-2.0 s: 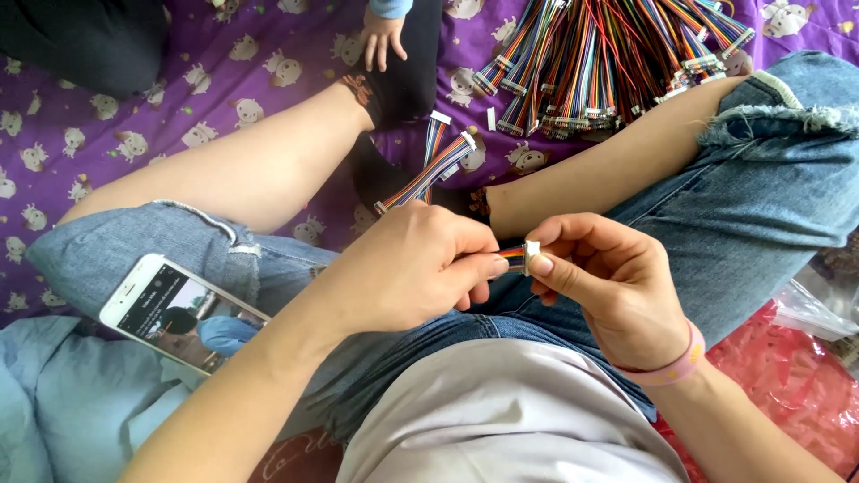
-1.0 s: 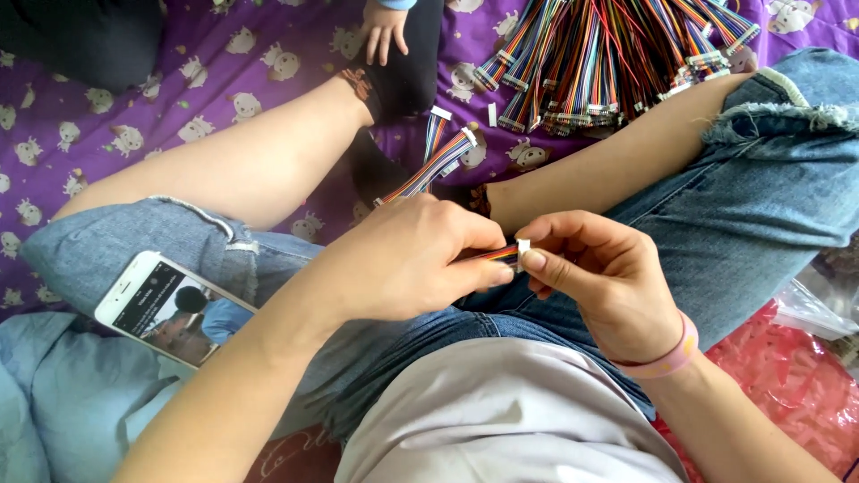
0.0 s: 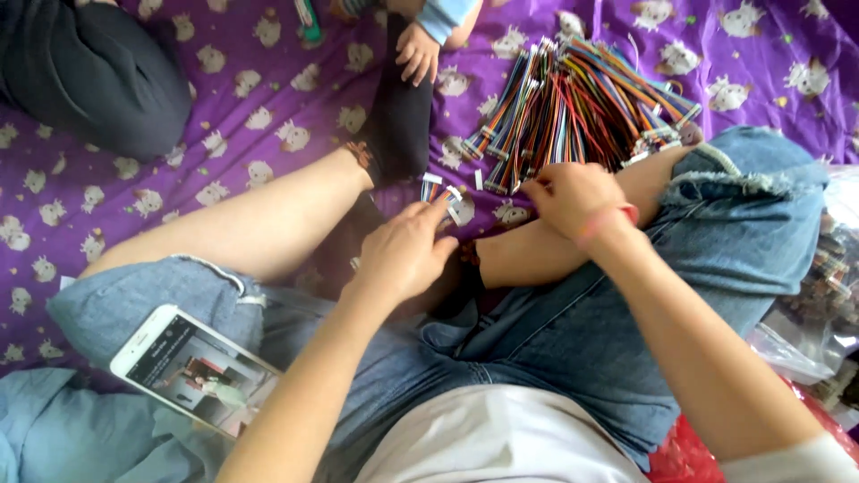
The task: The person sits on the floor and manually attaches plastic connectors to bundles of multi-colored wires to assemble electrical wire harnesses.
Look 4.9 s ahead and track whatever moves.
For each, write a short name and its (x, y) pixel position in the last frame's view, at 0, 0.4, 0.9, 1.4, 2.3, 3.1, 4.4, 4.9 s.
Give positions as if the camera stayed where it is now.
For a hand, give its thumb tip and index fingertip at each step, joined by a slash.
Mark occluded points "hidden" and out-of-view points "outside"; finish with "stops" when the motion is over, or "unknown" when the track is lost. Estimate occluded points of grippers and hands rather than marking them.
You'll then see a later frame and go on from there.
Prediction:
rainbow wire harness: (416, 221) (434, 239) stops
rainbow wire harness: (517, 145) (535, 188) (554, 224) (510, 247) (482, 361) (484, 377) (476, 376) (470, 380)
left hand: (456, 248)/(452, 213) (517, 241)/(529, 236) (549, 296)/(564, 281) (515, 254)/(541, 262) (543, 302)/(555, 300) (549, 311)/(552, 320) (531, 313)/(538, 318) (526, 312)/(539, 308)
right hand: (517, 191)/(534, 192) (581, 219)/(574, 248) (553, 301)/(525, 301) (528, 358)/(502, 364) (561, 279)/(534, 265) (556, 274)/(547, 288) (551, 264)/(524, 286) (535, 283)/(520, 285)

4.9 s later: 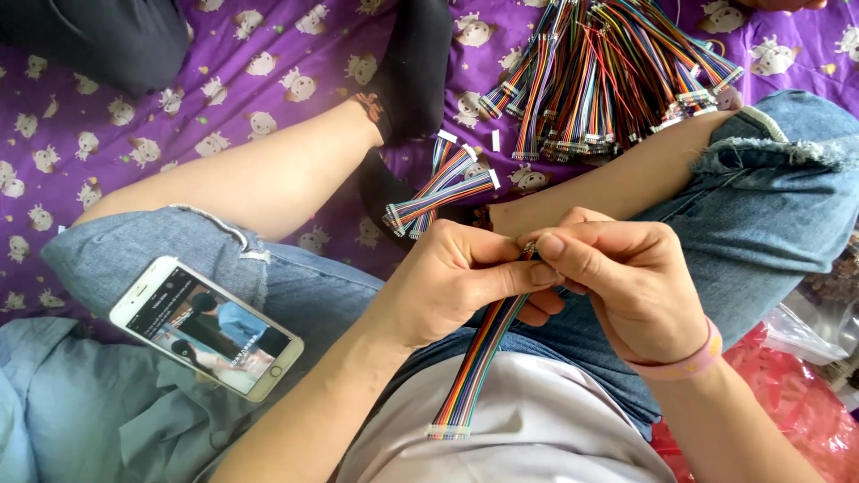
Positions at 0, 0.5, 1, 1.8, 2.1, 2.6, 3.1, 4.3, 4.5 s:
rainbow wire harness: (483, 345) (485, 346) (477, 353) (478, 302) (474, 306) (463, 316) (470, 327) (469, 318) (468, 319)
small white plastic connector: hidden hidden hidden hidden hidden (555, 245) (545, 272) (561, 274) (561, 274)
left hand: (550, 275)/(562, 272) (554, 274)/(559, 283) (541, 276)/(551, 281) (548, 264)/(546, 271) (540, 254)/(550, 268) (529, 283)/(534, 301) (543, 304)/(548, 321) (540, 305)/(529, 328) (537, 305)/(525, 326)
right hand: (559, 246)/(542, 247) (567, 239)/(555, 249) (547, 252)/(533, 249) (567, 223)/(552, 229) (577, 211)/(560, 247) (568, 263)/(538, 226) (566, 272)/(551, 262) (582, 288)/(558, 262) (579, 288)/(557, 264)

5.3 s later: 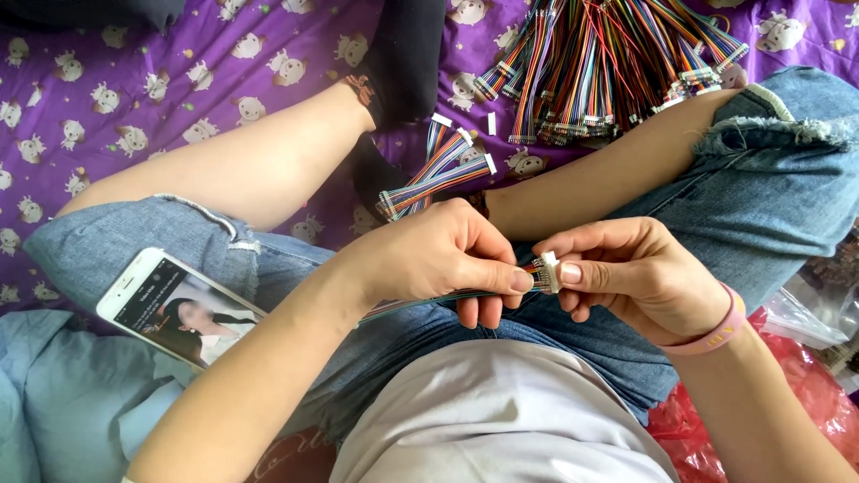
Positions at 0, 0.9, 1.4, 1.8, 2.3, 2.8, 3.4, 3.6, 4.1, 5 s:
rainbow wire harness: (454, 295) (448, 292) (447, 290) (448, 282) (440, 279) (441, 280) (446, 274) (458, 277) (463, 280) (457, 287)
small white plastic connector: (550, 268) (540, 268) (537, 265) (538, 255) (527, 258) (524, 259) (529, 250) (537, 253) (547, 253) (545, 258)
left hand: (527, 289)/(511, 311) (518, 291)/(501, 312) (514, 287)/(502, 307) (516, 274)/(502, 299) (512, 277)/(502, 296) (503, 267)/(501, 280) (506, 269)/(501, 284) (510, 248)/(513, 241) (512, 262)/(515, 271) (513, 261)/(511, 270)
right hand: (570, 273)/(546, 255) (559, 271)/(539, 254) (555, 272)/(539, 253) (548, 266)/(538, 242) (540, 271)/(530, 248) (532, 271)/(526, 253) (540, 261)/(528, 240) (549, 254)/(535, 240) (563, 259)/(547, 240) (561, 262)/(545, 247)

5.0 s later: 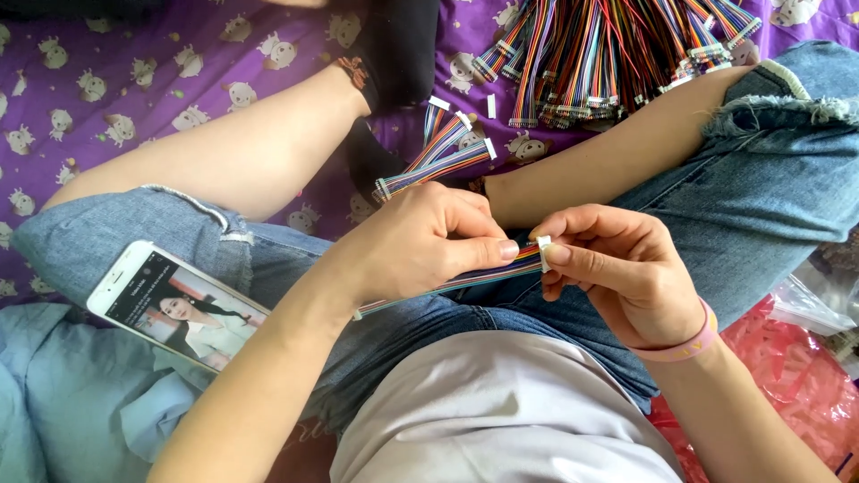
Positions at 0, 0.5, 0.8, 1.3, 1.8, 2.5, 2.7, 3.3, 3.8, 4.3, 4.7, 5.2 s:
rainbow wire harness: (436, 168) (436, 168) (436, 168) (436, 168) (436, 168) (436, 168) (436, 168) (442, 175) (418, 143) (443, 126) stops
rainbow wire harness: (452, 282) (455, 275) (465, 271) (536, 200) (552, 153) (602, 153) (605, 148) (480, 147) (431, 139) (419, 147) stops
rainbow wire harness: hidden hidden hidden hidden hidden hidden hidden hidden hidden (578, 60) (575, 60) (596, 146)
small white plastic connector: (544, 251) (544, 243) (541, 242) (548, 192) (511, 136) (523, 129) (522, 124) (477, 128) hidden hidden hidden hidden
handful of white plastic connectors: hidden hidden hidden hidden hidden hidden hidden hidden (786, 378) (848, 376) (686, 281) (604, 295)
left hand: (509, 255)/(508, 264) (515, 252)/(509, 261) (513, 249)/(504, 266) (494, 196)/(499, 190) (473, 179)/(469, 121) (511, 202)/(519, 151) (519, 208)/(527, 160) (493, 193)/(504, 166) (435, 154)/(440, 133) (579, 117)/(555, 126) (543, 99)/(534, 114) (570, 245)/(572, 230)
right hand: (560, 255)/(544, 239) (557, 249)/(544, 232) (546, 251)/(536, 233) (581, 224)/(580, 198) outside (730, 386)/(718, 387) (724, 387)/(751, 361) (693, 346)/(705, 335) (795, 330)/(749, 338) outside/(814, 327) (652, 211)/(616, 211) (558, 257)/(576, 290)

